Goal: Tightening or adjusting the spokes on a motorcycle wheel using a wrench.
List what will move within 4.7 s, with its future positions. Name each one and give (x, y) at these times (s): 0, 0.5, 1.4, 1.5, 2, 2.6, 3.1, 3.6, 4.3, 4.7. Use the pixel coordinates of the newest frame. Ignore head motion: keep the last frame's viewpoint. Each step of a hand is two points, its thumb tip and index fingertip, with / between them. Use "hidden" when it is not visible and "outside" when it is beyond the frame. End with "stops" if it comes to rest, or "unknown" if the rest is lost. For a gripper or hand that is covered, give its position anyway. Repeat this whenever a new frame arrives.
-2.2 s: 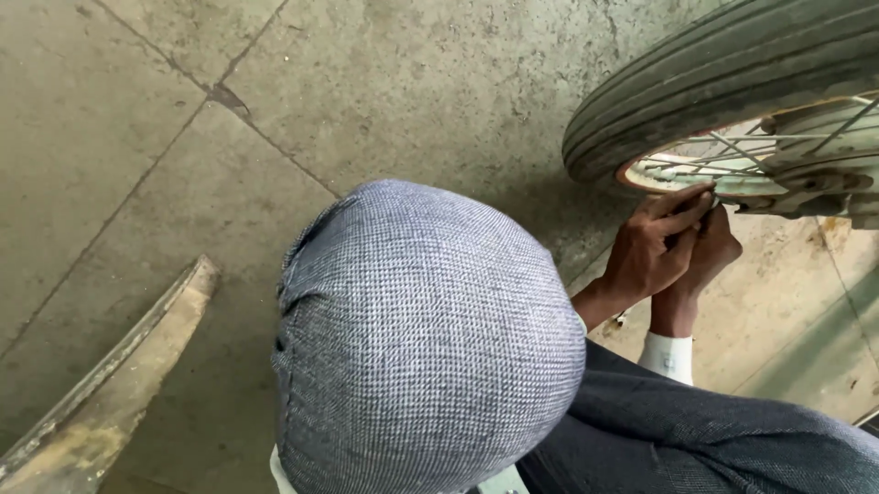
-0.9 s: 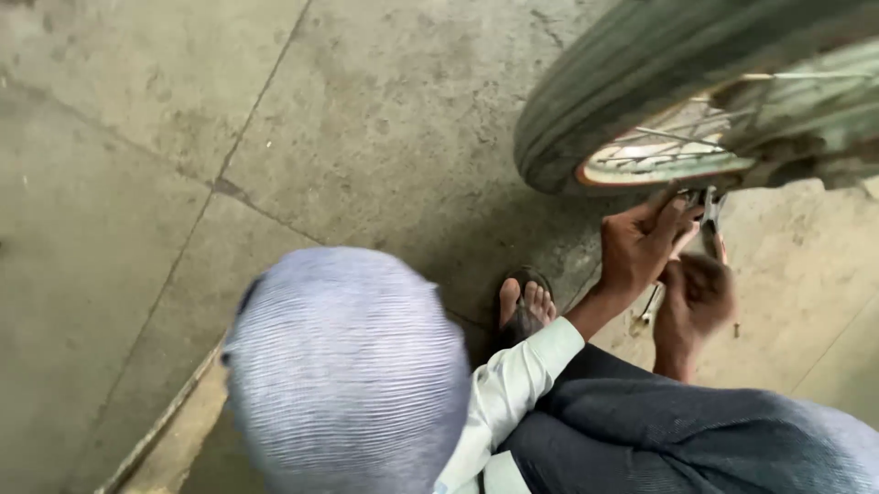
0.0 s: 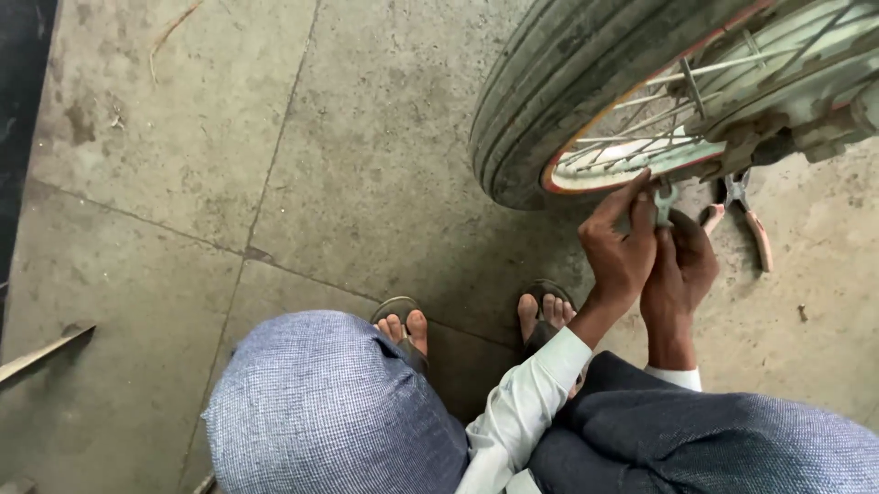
silver open-ended wrench: (665, 209) hidden hidden hidden (679, 204) (703, 165) (707, 212) (669, 242) (659, 224) (666, 229)
left hand: (641, 194)/(643, 170) (658, 206)/(657, 175) (660, 216)/(664, 190) (661, 214)/(663, 188) (657, 218)/(660, 186) (657, 216)/(664, 193) (642, 224)/(647, 200) (640, 237)/(644, 258) (665, 249)/(664, 221) (672, 254)/(661, 216)
right hand: (663, 231)/(666, 212) (651, 206)/(652, 197) (661, 190)/(675, 169) (663, 199)/(675, 200) (665, 208)/(673, 223) (702, 166)/(704, 162) (716, 202)/(705, 207) (667, 260)/(679, 247) (653, 229)/(663, 219) (659, 242)/(674, 223)

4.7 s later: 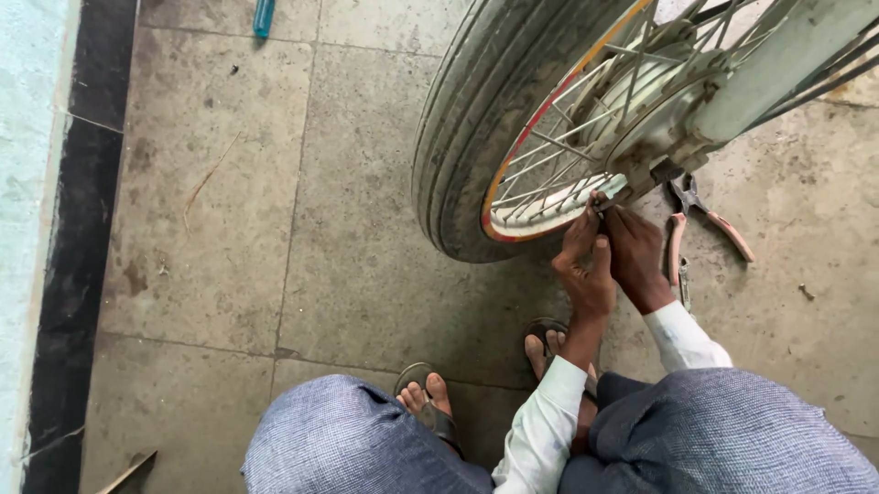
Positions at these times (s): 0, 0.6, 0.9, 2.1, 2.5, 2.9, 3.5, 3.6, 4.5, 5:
silver open-ended wrench: (603, 217) (604, 213) (635, 243) (616, 239) (609, 219) (604, 215) (610, 209) (611, 213) (631, 196) (629, 253)
left hand: (604, 235)/(592, 207) (610, 233)/(594, 204) (615, 234)/(603, 206) (588, 234)/(597, 197) (596, 234)/(597, 197) (606, 236)/(603, 197) (614, 239)/(601, 201) (610, 235)/(603, 201) (631, 234)/(606, 197) (605, 235)/(617, 229)
right hand: (602, 229)/(607, 210) (610, 233)/(612, 213) (639, 257)/(645, 239) (620, 251)/(629, 246) (601, 228)/(606, 224) (599, 226)/(605, 208) (613, 229)/(618, 224) (616, 232)/(620, 229) (615, 194)/(632, 208) (634, 264)/(650, 259)

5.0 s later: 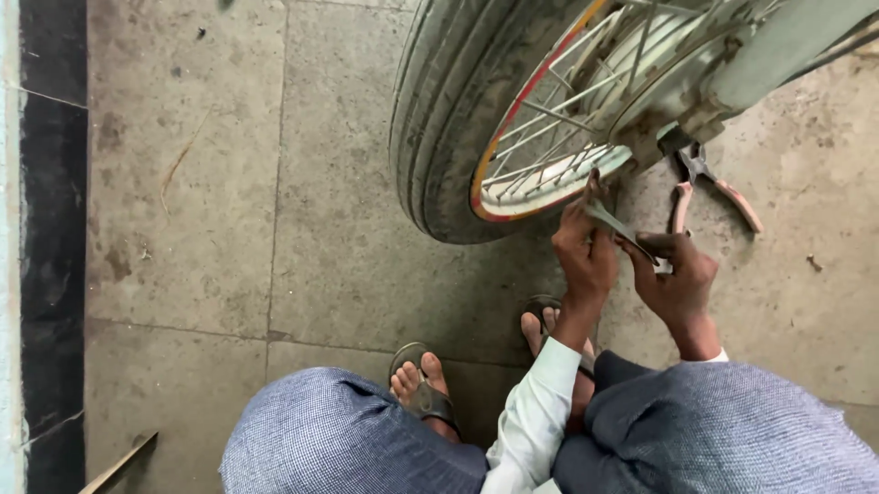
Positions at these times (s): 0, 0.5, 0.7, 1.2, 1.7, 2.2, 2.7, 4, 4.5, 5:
silver open-ended wrench: (625, 232) (617, 203) (611, 188) (609, 189) (610, 187) (617, 204) (665, 223) (536, 260) hidden hidden
left hand: (599, 214)/(612, 207) (597, 211)/(601, 181) (593, 220)/(597, 180) (593, 217)/(597, 181) (593, 212)/(596, 175) (608, 216)/(593, 175) (592, 195)/(584, 179) (556, 165)/(568, 173) (551, 159)/(561, 182) (559, 162)/(561, 158)
right hand: (631, 244)/(647, 238) (607, 210)/(613, 190) (606, 198)/(611, 185) (610, 199)/(615, 189) (609, 204)/(615, 210) (617, 200)/(625, 190) (699, 224)/(706, 228) (573, 163)/(571, 164) (576, 158)/(560, 140) (577, 160)/(567, 160)

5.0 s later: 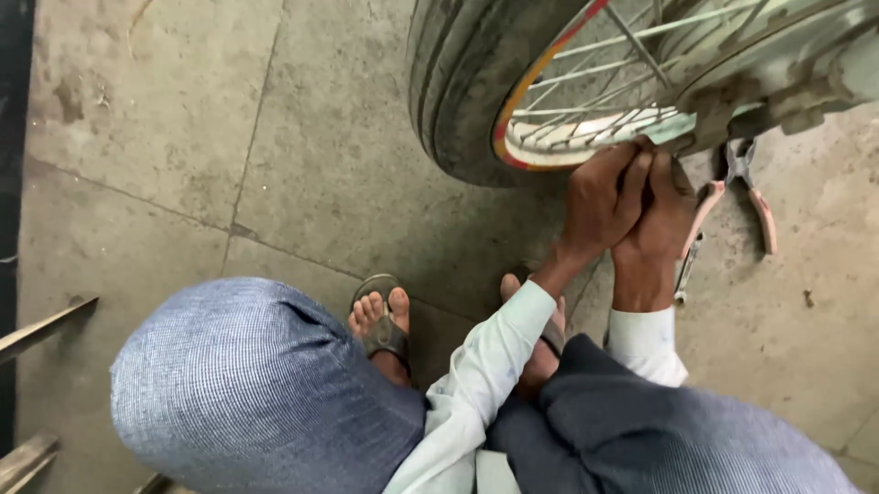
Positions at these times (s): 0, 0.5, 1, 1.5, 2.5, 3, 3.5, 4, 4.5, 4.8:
left hand: (643, 156)/(645, 152) (649, 147)/(643, 161) (653, 162)/(649, 145) (648, 147)/(641, 152) (665, 150)/(661, 155) (663, 145)/(670, 170) (685, 158)/(681, 164) (663, 156)/(668, 178) (666, 151)/(663, 160) (687, 177)/(677, 168)
right hand: (660, 158)/(647, 155) (671, 149)/(659, 127) (666, 168)/(651, 161) (666, 150)/(651, 130) (694, 167)/(674, 135) (686, 153)/(681, 147) (717, 173)/(697, 132) (686, 159)/(678, 149) (704, 170)/(680, 141) (707, 181)/(692, 150)

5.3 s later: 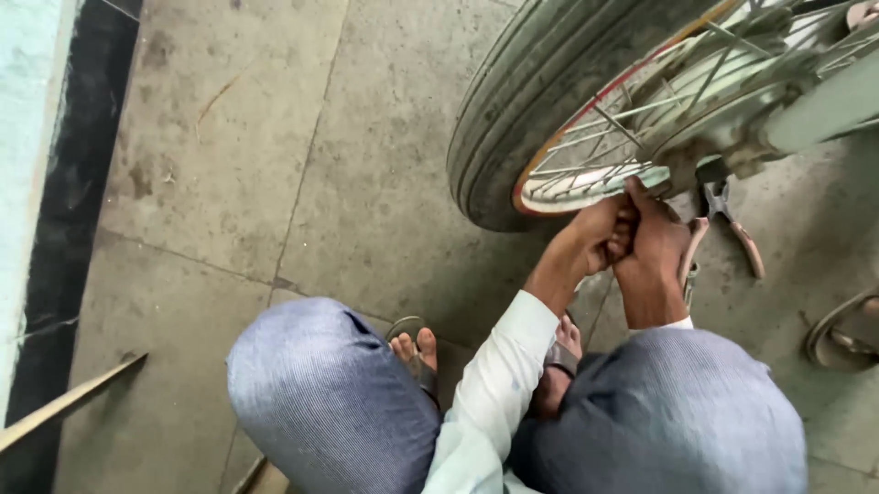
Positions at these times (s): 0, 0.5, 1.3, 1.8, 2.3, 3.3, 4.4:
silver open-ended wrench: (566, 268) (566, 268) (566, 268) hidden hidden (491, 186) (500, 225)
left hand: (628, 191)/(617, 214) (637, 203)/(630, 200) (621, 186)/(622, 183) (609, 193)/(609, 179) (605, 205)/(606, 178) (614, 219)/(606, 175) (601, 210)/(597, 192)
right hand: (633, 184)/(632, 198) (657, 201)/(641, 172) (630, 237)/(622, 220) (594, 279)/(587, 240) (626, 192)/(636, 177) (627, 189)/(632, 194) (634, 233)/(638, 230)

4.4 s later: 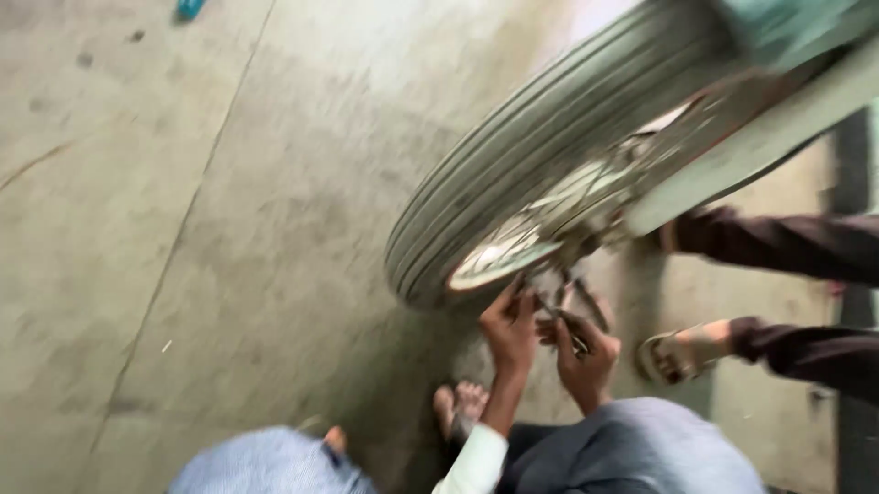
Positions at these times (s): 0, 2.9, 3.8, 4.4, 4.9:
silver open-ended wrench: (558, 318) hidden (557, 337) (552, 327) (557, 326)
left hand: (530, 290)/(524, 273) (572, 408)/(577, 390) (551, 374)/(549, 332) (546, 362)/(544, 322) (552, 364)/(542, 324)
right hand: (563, 310)/(563, 307) outside (551, 341)/(552, 321) (542, 339)/(548, 312) (552, 336)/(552, 338)

